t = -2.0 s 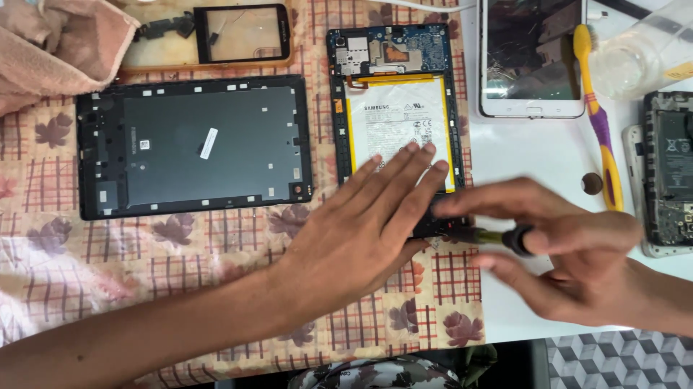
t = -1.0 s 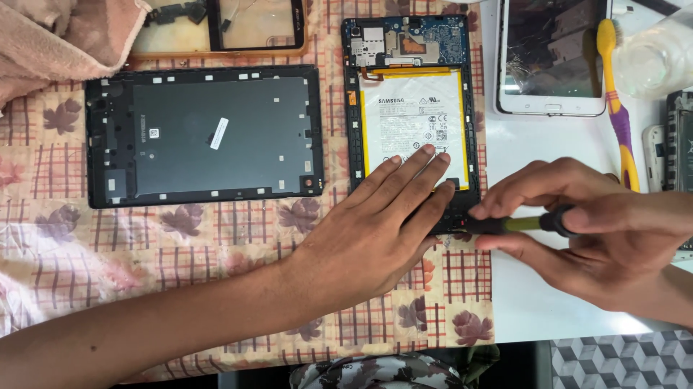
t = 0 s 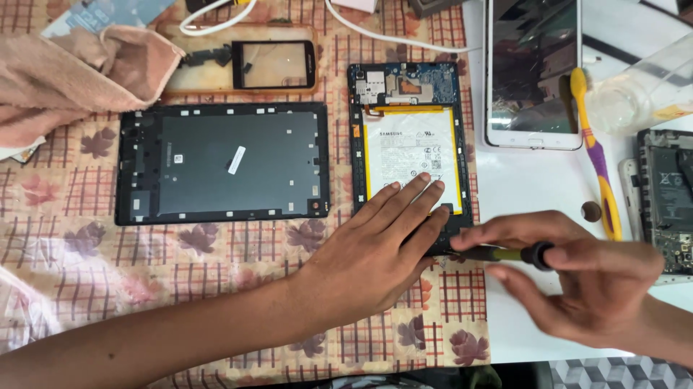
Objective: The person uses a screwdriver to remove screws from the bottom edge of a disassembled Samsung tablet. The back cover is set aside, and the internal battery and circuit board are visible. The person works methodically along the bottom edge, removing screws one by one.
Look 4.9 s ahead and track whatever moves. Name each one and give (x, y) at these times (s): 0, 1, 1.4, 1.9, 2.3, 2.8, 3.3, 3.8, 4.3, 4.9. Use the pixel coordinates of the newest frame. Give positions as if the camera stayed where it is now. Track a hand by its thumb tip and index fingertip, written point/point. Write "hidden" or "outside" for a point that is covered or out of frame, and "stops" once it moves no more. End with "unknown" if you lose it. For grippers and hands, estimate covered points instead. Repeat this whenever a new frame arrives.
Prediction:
green and black precision screwdriver: (500, 254) (501, 239) (501, 232) (504, 242) (503, 241) (519, 231) (473, 277) (467, 284) (475, 287) (559, 250)
left hand: (423, 264)/(436, 213) (428, 268)/(440, 215) (417, 275)/(426, 257) (421, 285)/(424, 264) (420, 284)/(425, 264) (420, 280)/(427, 259) (419, 273)/(415, 265) (419, 276)/(410, 267) (414, 279)/(412, 269) (421, 280)/(428, 260)
right hand: (500, 279)/(553, 241) (491, 266)/(553, 222) (493, 257)/(548, 208) (490, 262)/(560, 219) (495, 264)/(556, 218) (516, 253)/(543, 192) (478, 279)/(460, 247) (470, 285)/(460, 249) (489, 259)/(477, 243) (515, 261)/(522, 232)

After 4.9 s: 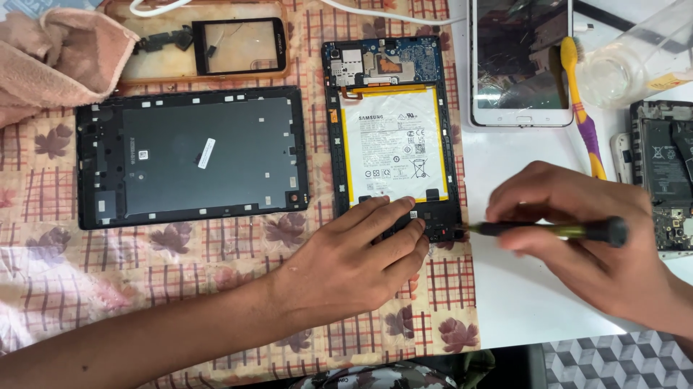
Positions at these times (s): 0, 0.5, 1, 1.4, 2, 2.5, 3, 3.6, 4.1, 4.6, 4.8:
green and black precision screwdriver: (544, 230) (537, 211) (508, 218) (499, 216) (485, 236) (498, 222) (497, 216) (494, 209) (553, 194) (559, 198) (557, 199)
left hand: (407, 266)/(413, 245) (404, 259)/(414, 242) (406, 267)/(413, 244) (405, 264)/(413, 243) (405, 264)/(413, 243) (405, 262)/(412, 243) (402, 260)/(414, 241) (405, 255)/(414, 241) (413, 253)/(428, 231) (415, 248)/(423, 235) (428, 248)/(428, 234)
right hand: (500, 242)/(507, 213) (508, 243)/(524, 198) (513, 254)/(518, 216) (493, 247)/(531, 209) (498, 260)/(541, 227) (475, 240)/(557, 195) (485, 238)/(560, 192) (487, 238)/(549, 181) (536, 224)/(604, 161) (543, 221)/(553, 174) (549, 223)/(581, 164)

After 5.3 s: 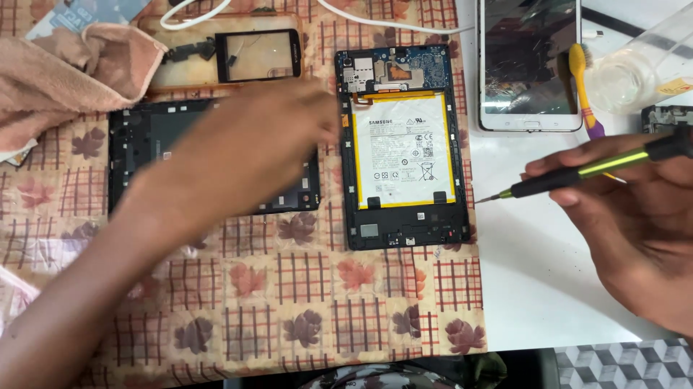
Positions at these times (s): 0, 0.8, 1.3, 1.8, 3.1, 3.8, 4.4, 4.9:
green and black precision screwdriver: (590, 171) (553, 184) (516, 214) (499, 216) (445, 218) (460, 215) (467, 212) (474, 219)
left hand: (301, 132)/(322, 133) (302, 132)/(319, 125) (414, 341)/(416, 298) (408, 348)/(423, 294) (410, 255)/(422, 185) (413, 268)/(421, 187) (376, 265)/(383, 181) (401, 356)/(402, 319)
right hand: (561, 190)/(563, 160) (534, 209)/(567, 148) (507, 234)/(583, 177) (486, 230)/(558, 183) (451, 246)/(473, 197) (449, 241)/(497, 186) (470, 236)/(505, 183) (466, 251)/(511, 192)

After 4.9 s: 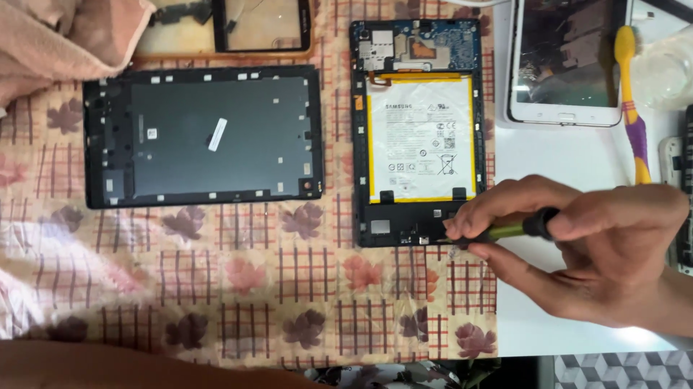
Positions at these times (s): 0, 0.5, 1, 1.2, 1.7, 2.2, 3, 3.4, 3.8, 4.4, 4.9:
green and black precision screwdriver: (500, 231) (499, 220) (499, 228) (500, 225) (501, 215) (495, 230) (498, 228) (503, 215) (502, 217) (531, 213) (447, 254)
left hand: (406, 362)/(408, 323) (393, 360)/(398, 326) (403, 243)/(406, 210) (430, 188)/(434, 165) outside (366, 266)/(400, 224) (370, 269)/(412, 248) (371, 268)/(414, 247) (372, 268)/(414, 248) (367, 265)/(413, 249) (371, 268)/(397, 251)
right hand: (485, 262)/(552, 208) (495, 247)/(529, 195) (492, 253)/(551, 207) (492, 243)/(568, 206) (484, 240)/(558, 190) (477, 270)/(550, 221) (475, 258)/(566, 206) (499, 238)/(576, 183) (498, 238)/(578, 179) (512, 231)/(590, 175) (458, 264)/(453, 241)

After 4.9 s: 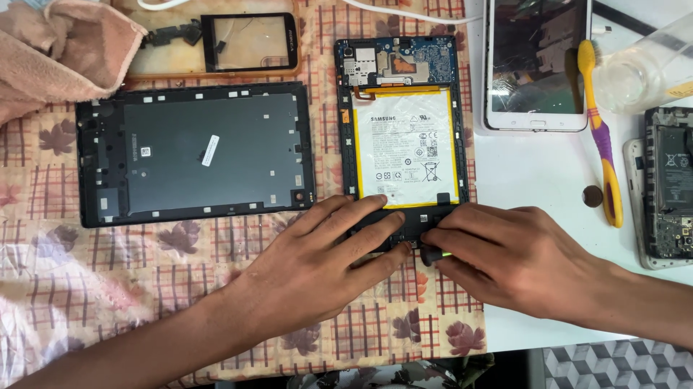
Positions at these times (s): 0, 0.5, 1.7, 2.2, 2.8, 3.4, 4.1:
green and black precision screwdriver: (436, 254) (425, 256) (337, 125) (509, 198) (527, 207) (493, 206) (483, 205)
left hand: (369, 270)/(391, 253) (365, 272)/(388, 254) (364, 279)/(382, 263) (359, 271)/(386, 261) (362, 262)/(376, 241) stops
right hand: (447, 263)/(441, 241) (449, 256)/(442, 234) (331, 131)/(320, 132) (488, 214)/(491, 180) (496, 230)/(554, 166) (475, 234)/(540, 153) (470, 232)/(532, 157)

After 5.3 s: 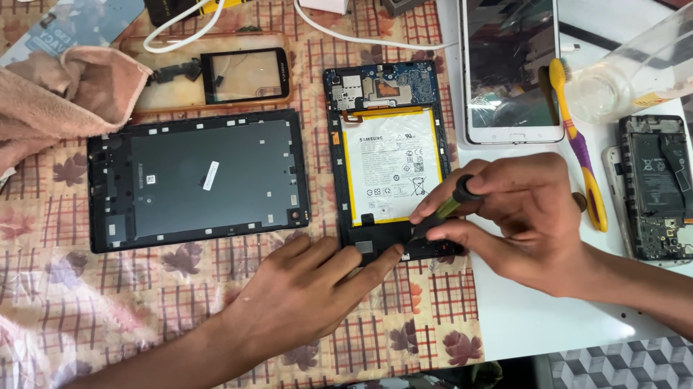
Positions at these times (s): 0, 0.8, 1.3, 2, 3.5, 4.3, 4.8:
green and black precision screwdriver: (446, 210) (449, 226) (449, 225) (455, 225) (457, 223) (466, 217) (459, 204)
left hand: (354, 282)/(388, 251) (361, 284)/(388, 249) (359, 282)/(388, 247) (352, 283)/(388, 249) (365, 292)/(389, 249) stops
right hand: (443, 234)/(477, 186) (449, 251)/(489, 202) (459, 251)/(476, 205) (459, 254)/(493, 207) (457, 251)/(490, 187) (465, 243)/(508, 179) (461, 227)/(506, 170)

